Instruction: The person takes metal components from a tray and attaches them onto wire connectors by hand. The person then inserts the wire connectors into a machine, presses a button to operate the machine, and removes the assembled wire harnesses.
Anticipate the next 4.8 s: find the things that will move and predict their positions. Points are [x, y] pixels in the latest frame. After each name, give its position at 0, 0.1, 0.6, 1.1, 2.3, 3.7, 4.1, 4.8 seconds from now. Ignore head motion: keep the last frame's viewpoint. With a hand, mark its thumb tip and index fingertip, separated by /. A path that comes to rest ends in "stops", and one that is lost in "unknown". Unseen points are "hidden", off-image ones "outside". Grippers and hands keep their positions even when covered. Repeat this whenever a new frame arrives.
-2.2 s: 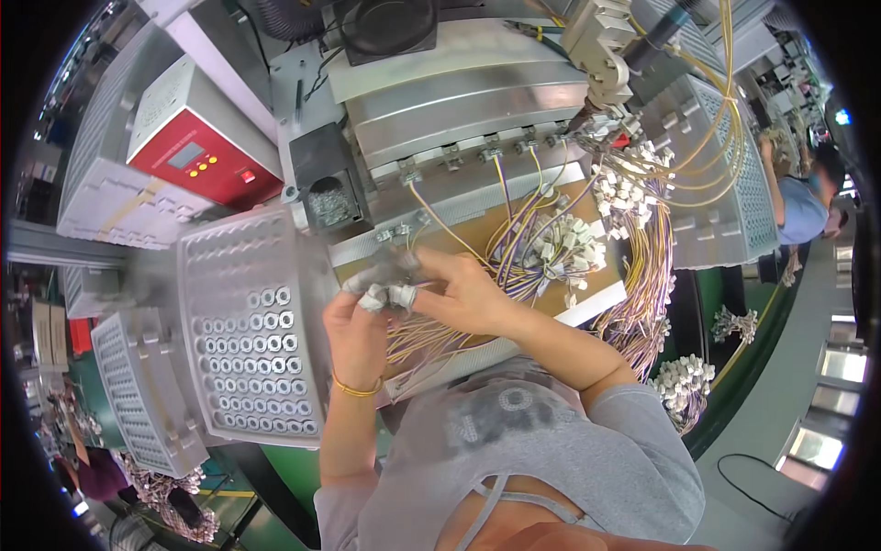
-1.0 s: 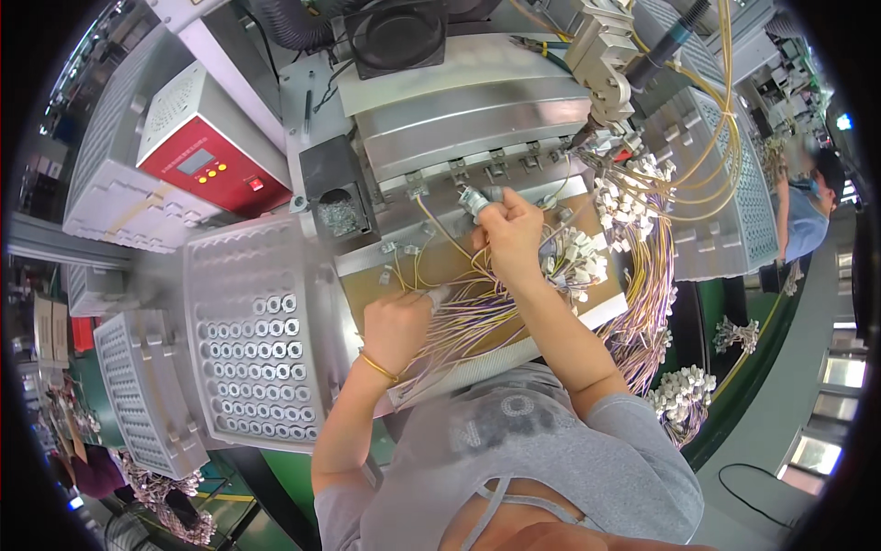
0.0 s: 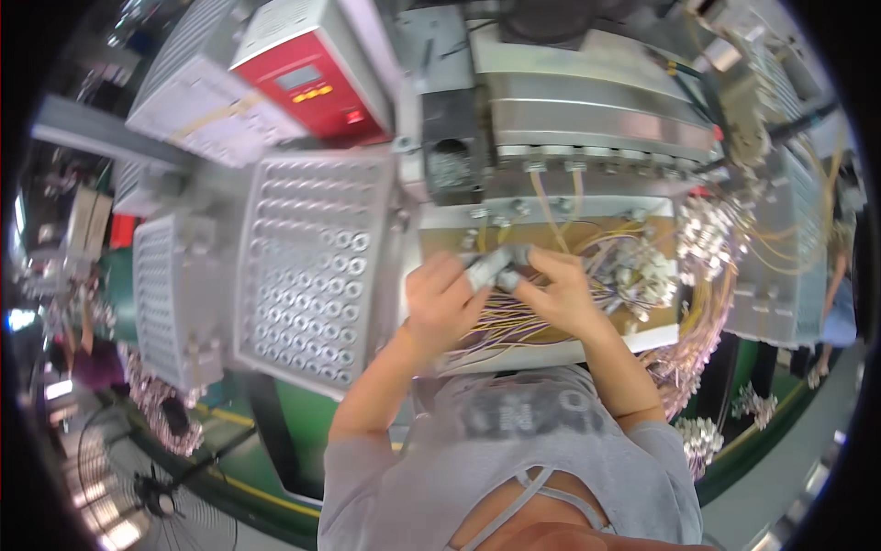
yellow and purple wire harness: [502, 269] [503, 271] [505, 262] [515, 274] [607, 234] [611, 198] stops
yellow and purple wire harness: hidden hidden hidden hidden hidden [522, 262] [538, 278] [551, 286]
small round metal component: hidden hidden [329, 227] [495, 268] [613, 176] [610, 164] stops
small round metal component: hidden hidden hidden hidden hidden [478, 261] [520, 275] [537, 286]
left hand: [482, 274]/[491, 258] [433, 260]/[435, 237] [336, 231]/[324, 212] [489, 286]/[489, 245] [484, 294]/[497, 293] [480, 277]/[475, 242] [511, 295]/[508, 255] [516, 292]/[527, 261]
right hand: [516, 276]/[514, 262] [515, 279]/[513, 266] [510, 262]/[506, 256] [511, 272]/[516, 271] [618, 192]/[613, 194] [521, 269]/[521, 265] [535, 282]/[539, 279] [545, 294]/[569, 291]

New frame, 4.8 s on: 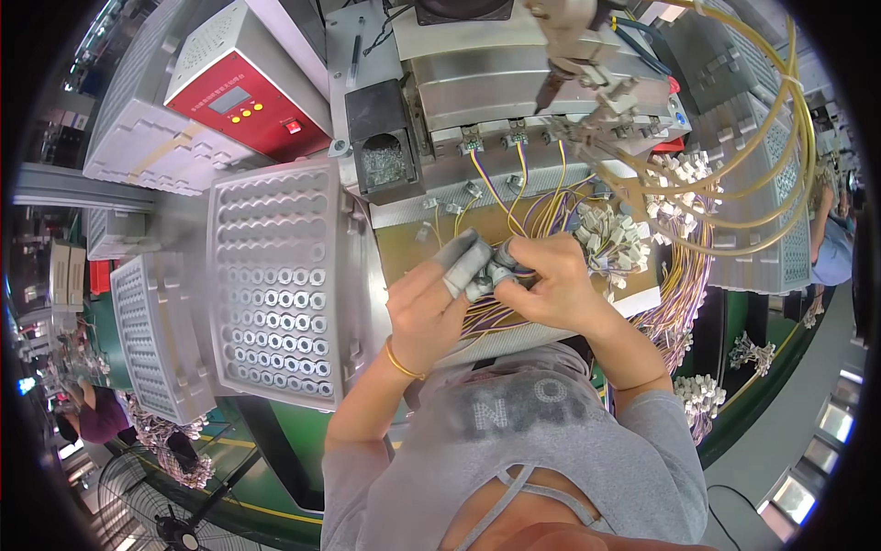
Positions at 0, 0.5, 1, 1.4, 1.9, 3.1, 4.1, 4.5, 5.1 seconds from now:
yellow and purple wire harness: [501, 273] [500, 259] [595, 195] [591, 184] [601, 162] [601, 162] [601, 162] [601, 162] hidden
yellow and purple wire harness: hidden hidden [458, 271] [451, 271] [447, 288] [494, 268] [623, 211] [624, 192] [647, 194]
small round metal component: [483, 275] [473, 261] [598, 152] [596, 136] hidden [593, 130] [593, 130] [593, 130] hidden
small round metal component: hidden hidden hidden hidden hidden [466, 271] [627, 178] [625, 153] hidden
left hand: [475, 280]/[480, 247] [456, 254]/[467, 238] [410, 252]/[412, 230] [400, 277]/[404, 261] [414, 288]/[413, 256] [465, 288]/[459, 244] [483, 291]/[498, 275] [487, 290]/[495, 282] [389, 283]/[389, 262]
right hand: [505, 279]/[530, 273] [489, 256]/[493, 248] [617, 154]/[609, 165] [616, 138]/[603, 140] [469, 297]/[463, 278] [496, 271]/[500, 268] [647, 183]/[641, 185] [637, 158]/[633, 166] [644, 188]/[642, 182]

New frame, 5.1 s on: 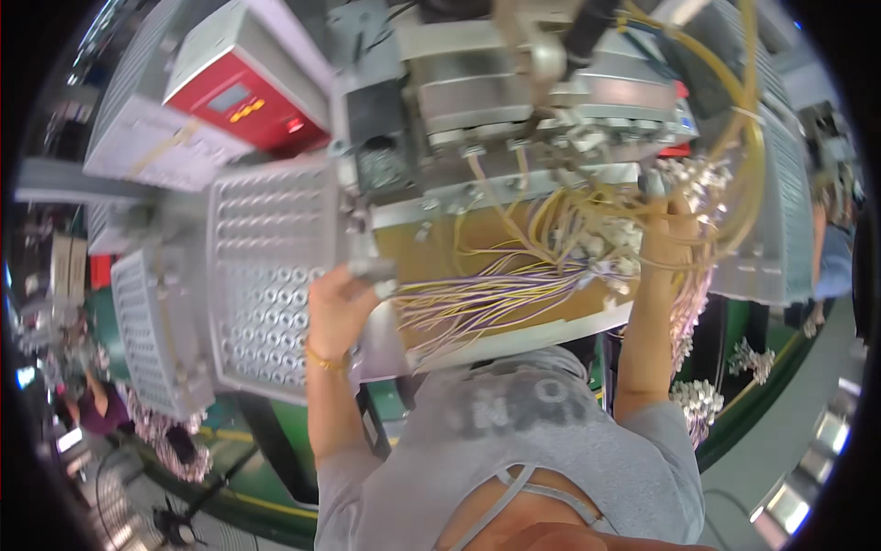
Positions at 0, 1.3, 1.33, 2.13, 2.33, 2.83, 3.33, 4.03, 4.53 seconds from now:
yellow and purple wire harness: [440, 282] [471, 276] [472, 276] [514, 274] [596, 243] [643, 194] hidden hidden hidden
yellow and purple wire harness: hidden hidden hidden hidden hidden [492, 291] [446, 263] [466, 227] [448, 270]
small round metal component: hidden [447, 276] [449, 277] [486, 267] [595, 210] [651, 157] hidden hidden hidden
left hand: [385, 286]/[386, 265] [448, 289]/[439, 248] [450, 290]/[441, 250] [476, 277]/[482, 247] [483, 283]/[489, 256] [444, 300]/[455, 287] [388, 271]/[390, 247] [245, 279]/[227, 274] [422, 283]/[412, 247]
right hand: [644, 194]/[642, 188] [474, 279]/[479, 278] [475, 279]/[480, 278] [497, 279]/[491, 267] [596, 214]/[594, 209] [662, 160]/[652, 165] [607, 225]/[606, 206] [453, 225]/[472, 225] [451, 268]/[459, 268]

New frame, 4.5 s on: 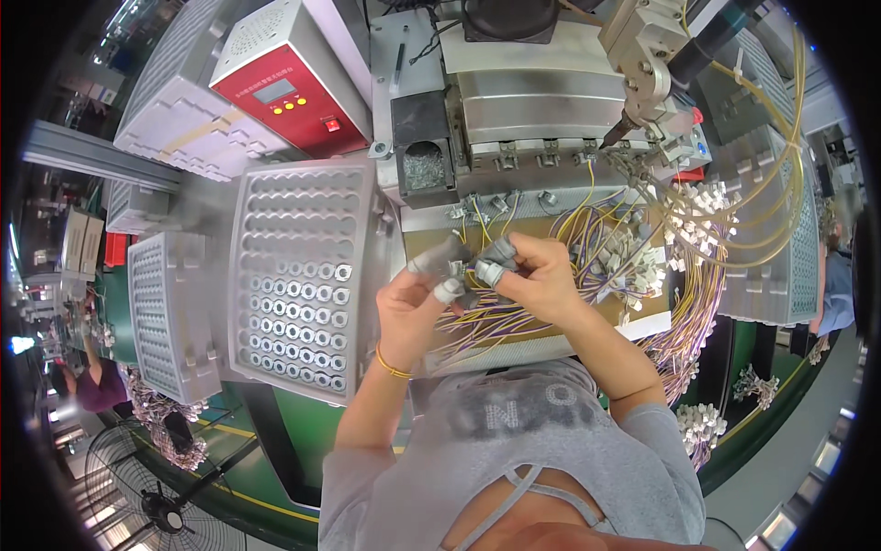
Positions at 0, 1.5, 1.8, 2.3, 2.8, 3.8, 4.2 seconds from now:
yellow and purple wire harness: [485, 269] [527, 212] [520, 197] stops
yellow and purple wire harness: hidden hidden [467, 289] [444, 271] [470, 267] [490, 285] [502, 264]
small round metal component: [457, 269] [514, 168] [511, 162] stops
small round metal component: hidden hidden hidden hidden [312, 262] [468, 279] [478, 262]
left hand: [454, 283]/[447, 248] [479, 298]/[487, 290] [419, 286]/[428, 269] [361, 266]/[355, 243] [315, 263]/[308, 245] [465, 295]/[462, 258] [465, 271]/[477, 242]
right hand: [484, 269]/[492, 271] [527, 181]/[521, 184] [527, 185]/[526, 189] [460, 277]/[466, 271] [464, 273]/[464, 265] [485, 288]/[498, 286] [491, 266]/[487, 255]

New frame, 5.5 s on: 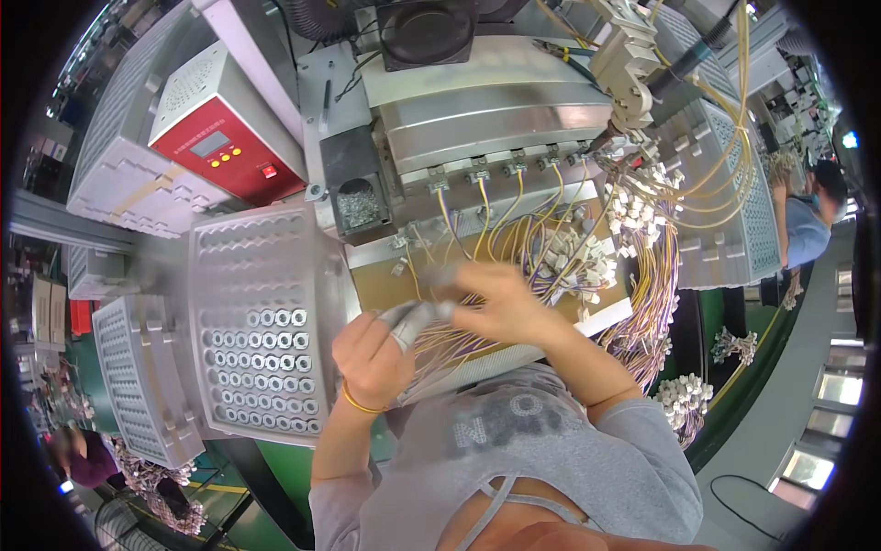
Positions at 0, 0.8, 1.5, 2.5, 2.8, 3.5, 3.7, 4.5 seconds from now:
yellow and purple wire harness: [447, 306] [438, 287] [464, 304] [523, 218] [526, 194] stops
yellow and purple wire harness: hidden hidden hidden hidden [441, 313] [454, 295] [458, 293] [448, 300]
small round metal component: hidden [329, 301] [446, 306] [522, 169] stops
small round metal component: hidden hidden hidden hidden hidden hidden [258, 322] [425, 306]
left hand: [406, 323]/[417, 304] [330, 304]/[319, 276] [439, 310]/[434, 281] [440, 321]/[456, 306] [403, 324]/[417, 311] [271, 320]/[253, 316] [268, 319]/[248, 320] [429, 323]/[418, 283]
right hand: [453, 294]/[448, 273] [452, 291]/[451, 286] [464, 308]/[475, 302] [532, 177]/[521, 180] [535, 216]/[535, 215] [454, 306]/[457, 293] [451, 307]/[451, 293] [452, 299]/[456, 298]

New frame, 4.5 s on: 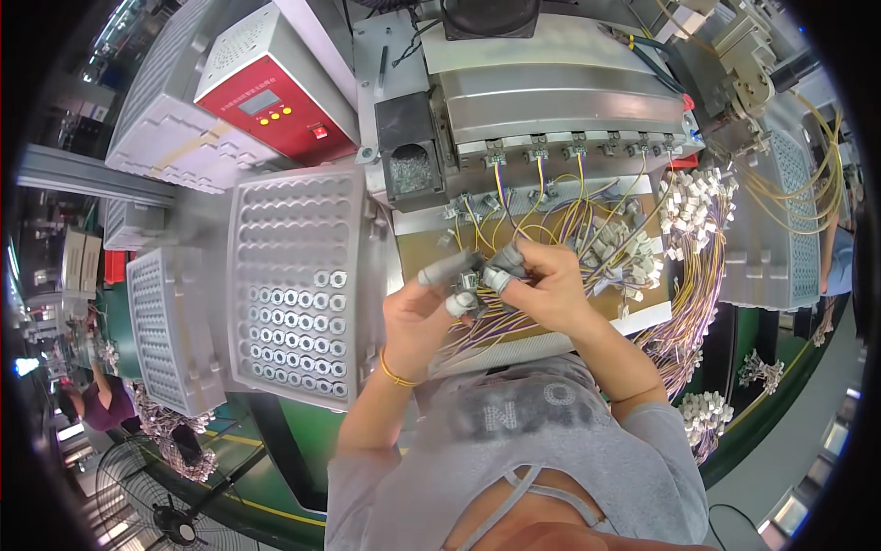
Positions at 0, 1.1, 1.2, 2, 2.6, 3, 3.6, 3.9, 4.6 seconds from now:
yellow and purple wire harness: [493, 277] [610, 214] [611, 213] [616, 199] [616, 184] [616, 173] stops
yellow and purple wire harness: hidden hidden hidden [473, 268] [486, 298] [480, 275] [496, 283] [504, 291] [519, 287]
small round metal component: [469, 280] [619, 163] [619, 162] [620, 149] hidden hidden [613, 146] stops
small round metal component: hidden hidden hidden hidden [317, 274] [367, 274] [476, 287] [483, 291] [485, 275]
left hand: [469, 298]/[463, 257] [493, 308]/[507, 290] [480, 312]/[498, 294] [410, 274]/[413, 258] [338, 281]/[325, 265] [374, 276]/[363, 252] [478, 306]/[469, 264] [481, 305]/[475, 268] [470, 279]/[481, 261]
right hand: [495, 277]/[500, 276] [627, 177]/[618, 172] [627, 176]/[618, 170] [627, 162]/[618, 165] [496, 296]/[488, 288] [490, 277]/[485, 269] [499, 287]/[500, 279] [502, 290]/[511, 285] [503, 282]/[497, 273]

